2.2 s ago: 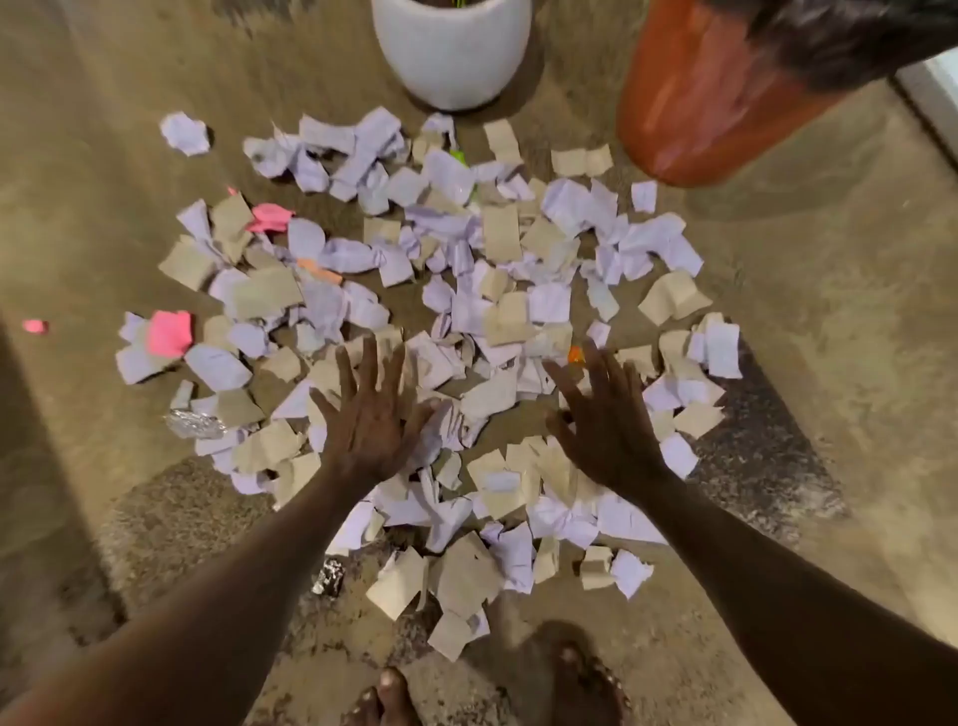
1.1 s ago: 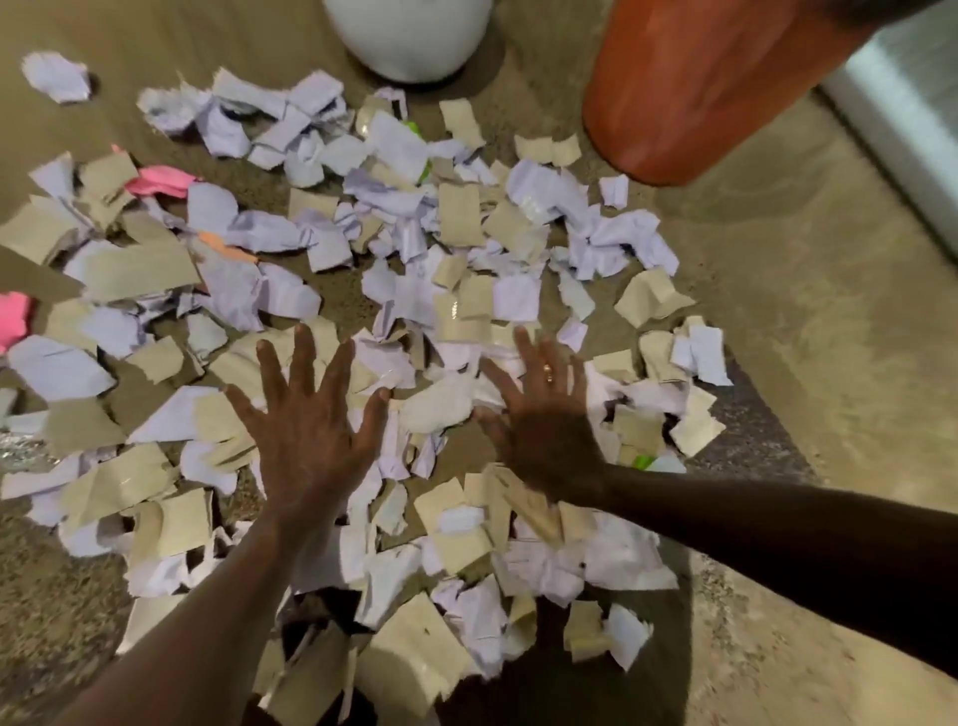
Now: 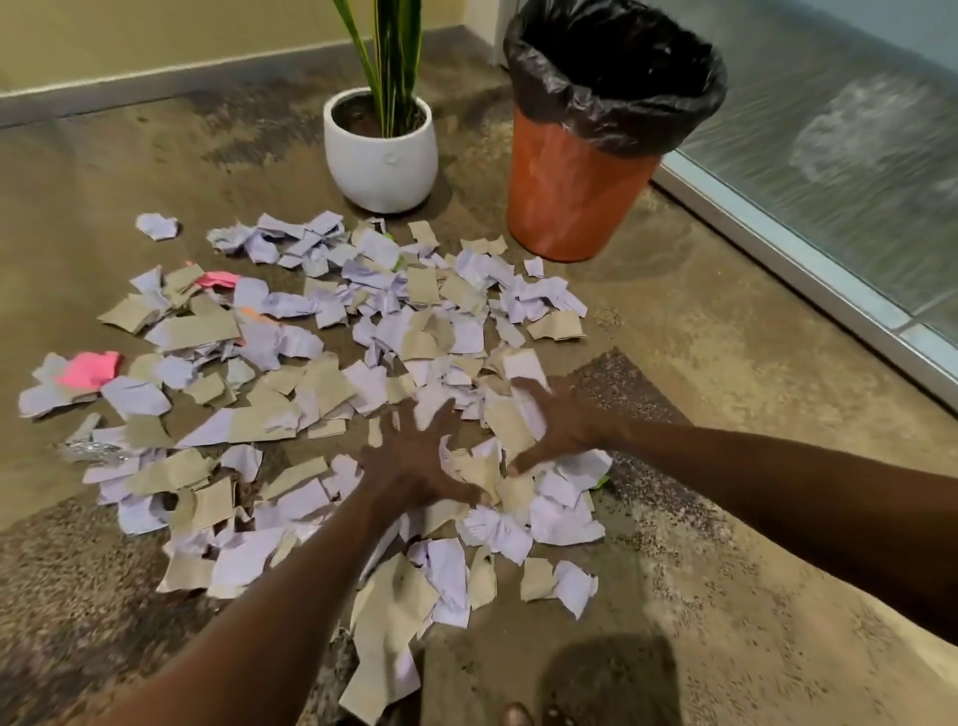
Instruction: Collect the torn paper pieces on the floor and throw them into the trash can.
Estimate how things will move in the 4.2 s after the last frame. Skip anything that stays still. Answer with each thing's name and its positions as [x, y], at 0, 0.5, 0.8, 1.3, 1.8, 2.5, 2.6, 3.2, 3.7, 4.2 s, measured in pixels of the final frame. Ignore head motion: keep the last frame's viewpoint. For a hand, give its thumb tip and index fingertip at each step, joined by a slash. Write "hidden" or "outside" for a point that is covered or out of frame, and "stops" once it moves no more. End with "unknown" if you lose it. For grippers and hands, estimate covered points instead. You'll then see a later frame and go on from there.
bunch of torn paper pieces: [486, 442] [473, 447] [478, 439] [459, 386] [492, 302] outside outside hidden hidden hidden
bunch of torn paper pieces: hidden hidden hidden hidden hidden hidden hidden hidden [445, 398] [427, 390]
left hand: [491, 499]/[449, 397] [472, 514]/[457, 450] [445, 486]/[448, 458] [382, 417]/[393, 389] [426, 287]/[429, 264] outside outside [536, 3]/[558, 30] [383, 386]/[324, 369] [407, 421]/[356, 359]
right hand: [512, 472]/[512, 379] [506, 479]/[492, 440] [522, 436]/[504, 428] [538, 356]/[520, 356] [549, 314]/[545, 301] outside outside [694, 65]/[688, 69] [524, 457]/[559, 432] [461, 386]/[497, 331]

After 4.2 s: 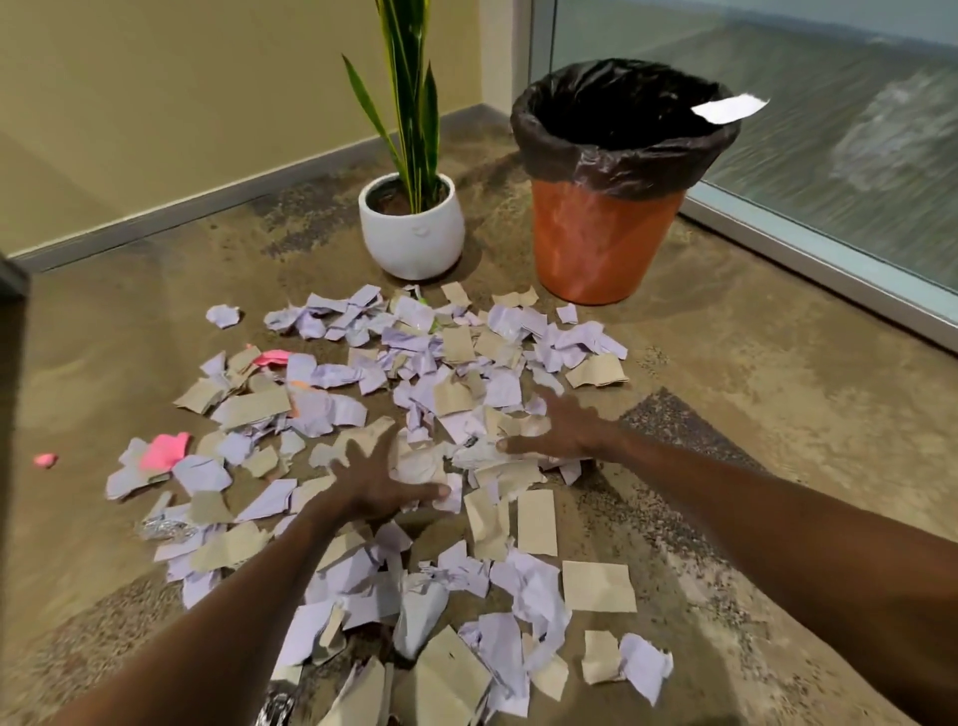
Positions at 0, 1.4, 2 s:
bunch of torn paper pieces: [467, 449] [486, 331] [625, 70]
left hand: [447, 485]/[397, 424] [431, 325]/[410, 317] [630, 35]/[630, 50]
right hand: [500, 444]/[534, 383] [532, 340]/[534, 327] [639, 57]/[631, 64]

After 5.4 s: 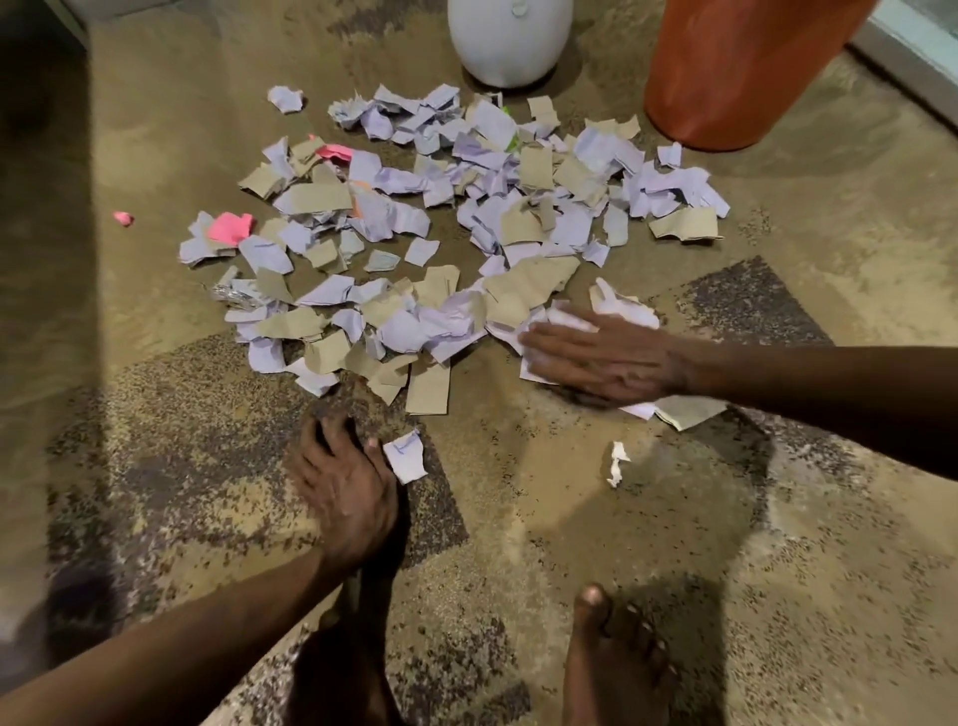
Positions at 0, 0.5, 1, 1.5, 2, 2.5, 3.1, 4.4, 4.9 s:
bunch of torn paper pieces: hidden hidden [549, 327] [537, 325] [522, 325] [522, 284] [558, 63] hidden hidden
right hand: [627, 531]/[605, 534] [595, 547]/[596, 552] [660, 428]/[671, 326] [601, 397]/[608, 273] [533, 377]/[531, 298] [576, 298]/[571, 277] [605, 124]/[610, 96] outside [568, 440]/[522, 397]

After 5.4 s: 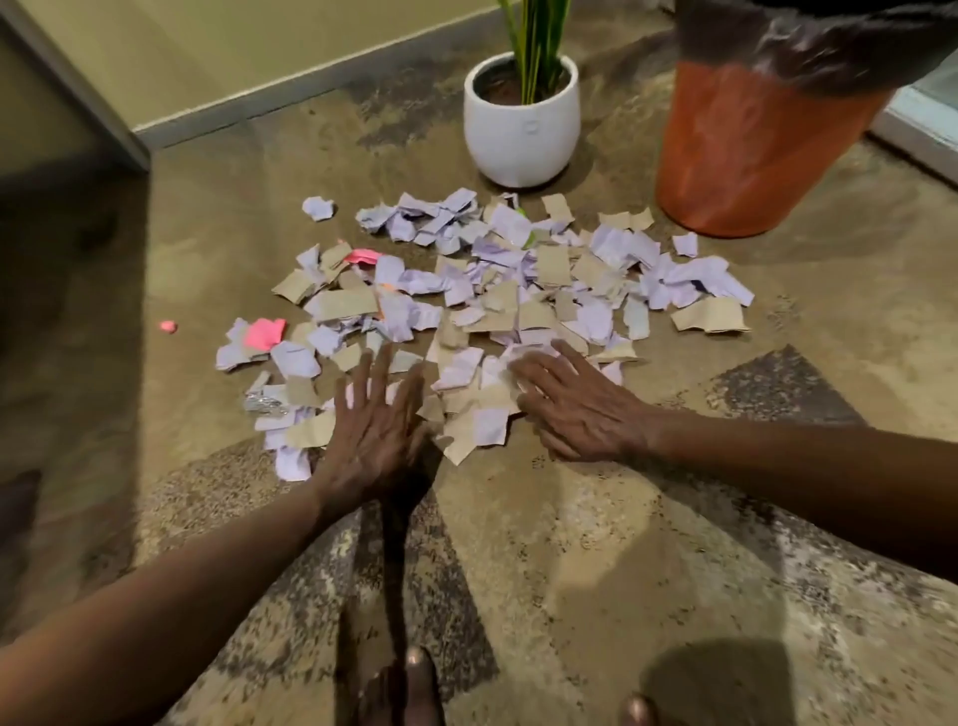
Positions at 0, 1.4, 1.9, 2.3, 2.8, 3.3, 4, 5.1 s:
bunch of torn paper pieces: [476, 392] [491, 390] [510, 347] [523, 272] [633, 181] outside hidden hidden
left hand: [433, 420]/[413, 360] [492, 417]/[477, 388] [463, 382]/[465, 378] [454, 287]/[433, 294] [557, 149]/[535, 172] outside outside [440, 400]/[403, 392]
right hand: [534, 424]/[526, 398] [504, 412]/[496, 362] [536, 322]/[540, 321] [576, 250]/[568, 248] [685, 153]/[668, 151] outside outside [488, 408]/[466, 386]

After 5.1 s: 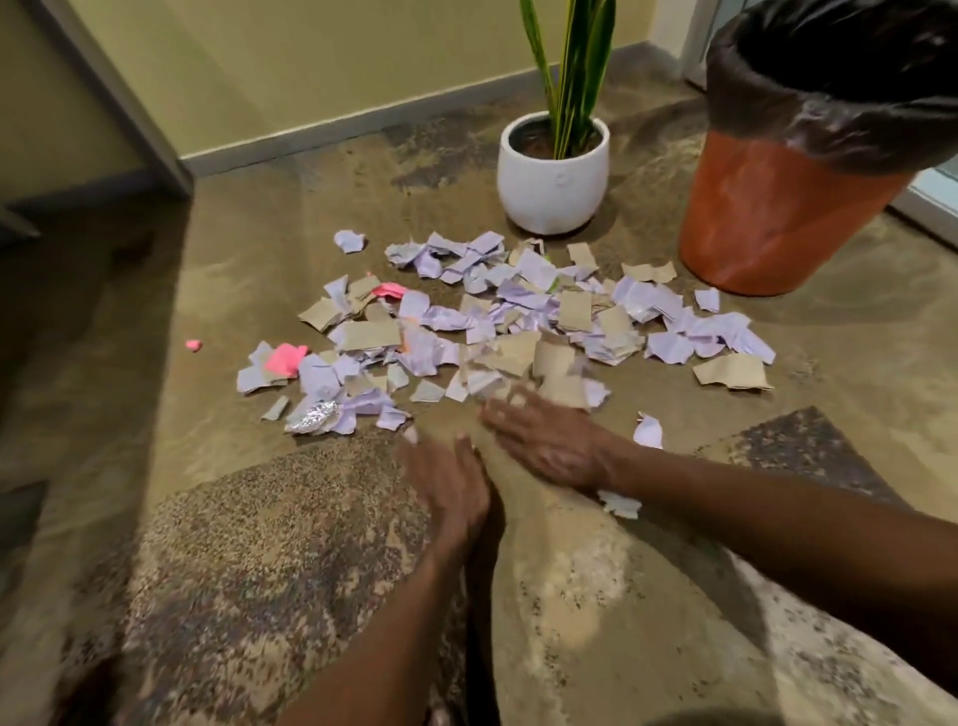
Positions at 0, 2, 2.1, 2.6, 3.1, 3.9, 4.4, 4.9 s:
bunch of torn paper pieces: hidden hidden hidden hidden [600, 315] [563, 326] [565, 287] [608, 134]

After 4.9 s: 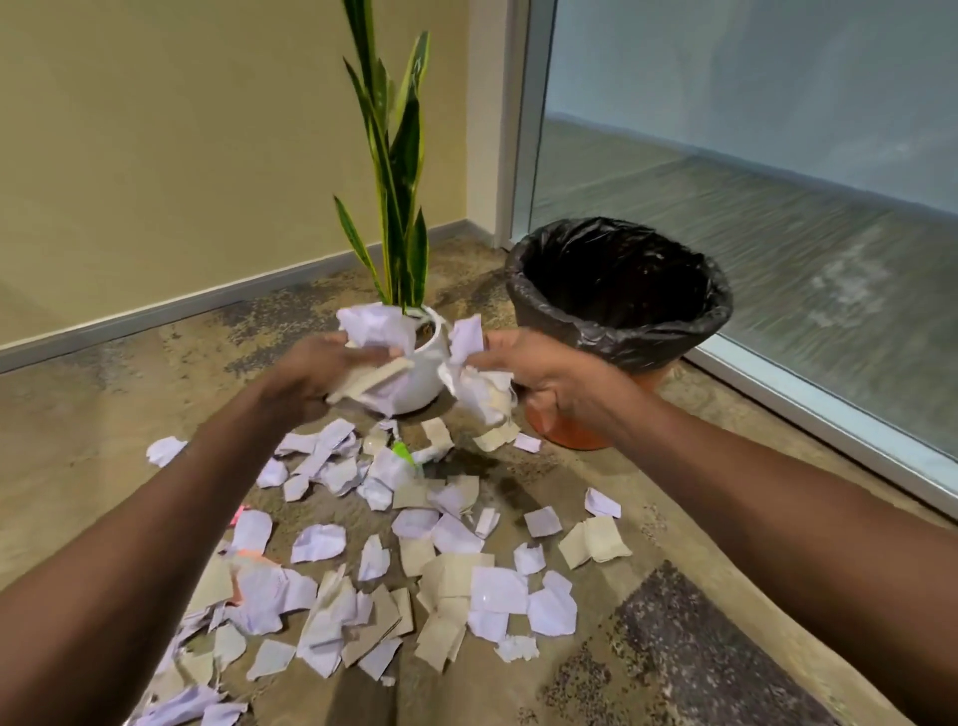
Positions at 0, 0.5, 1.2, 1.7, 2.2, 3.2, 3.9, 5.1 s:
bunch of torn paper pieces: [427, 367] [604, 244] hidden hidden hidden hidden hidden hidden
bunch of torn paper pieces: hidden hidden [443, 562] [443, 562] [404, 549] [407, 583] [446, 454] hidden
left hand: [395, 353]/[383, 360] [588, 237]/[599, 234] [478, 364]/[484, 366] [368, 522]/[312, 513] [399, 561]/[338, 521] [395, 588]/[390, 577] [380, 419]/[380, 420] [577, 222]/[589, 226]
right hand: [465, 368]/[454, 359] [630, 234]/[617, 238] [546, 412]/[545, 428] [552, 518]/[581, 486] [432, 549]/[448, 465] [446, 593]/[439, 573] [460, 447]/[462, 427] [641, 238]/[619, 236]

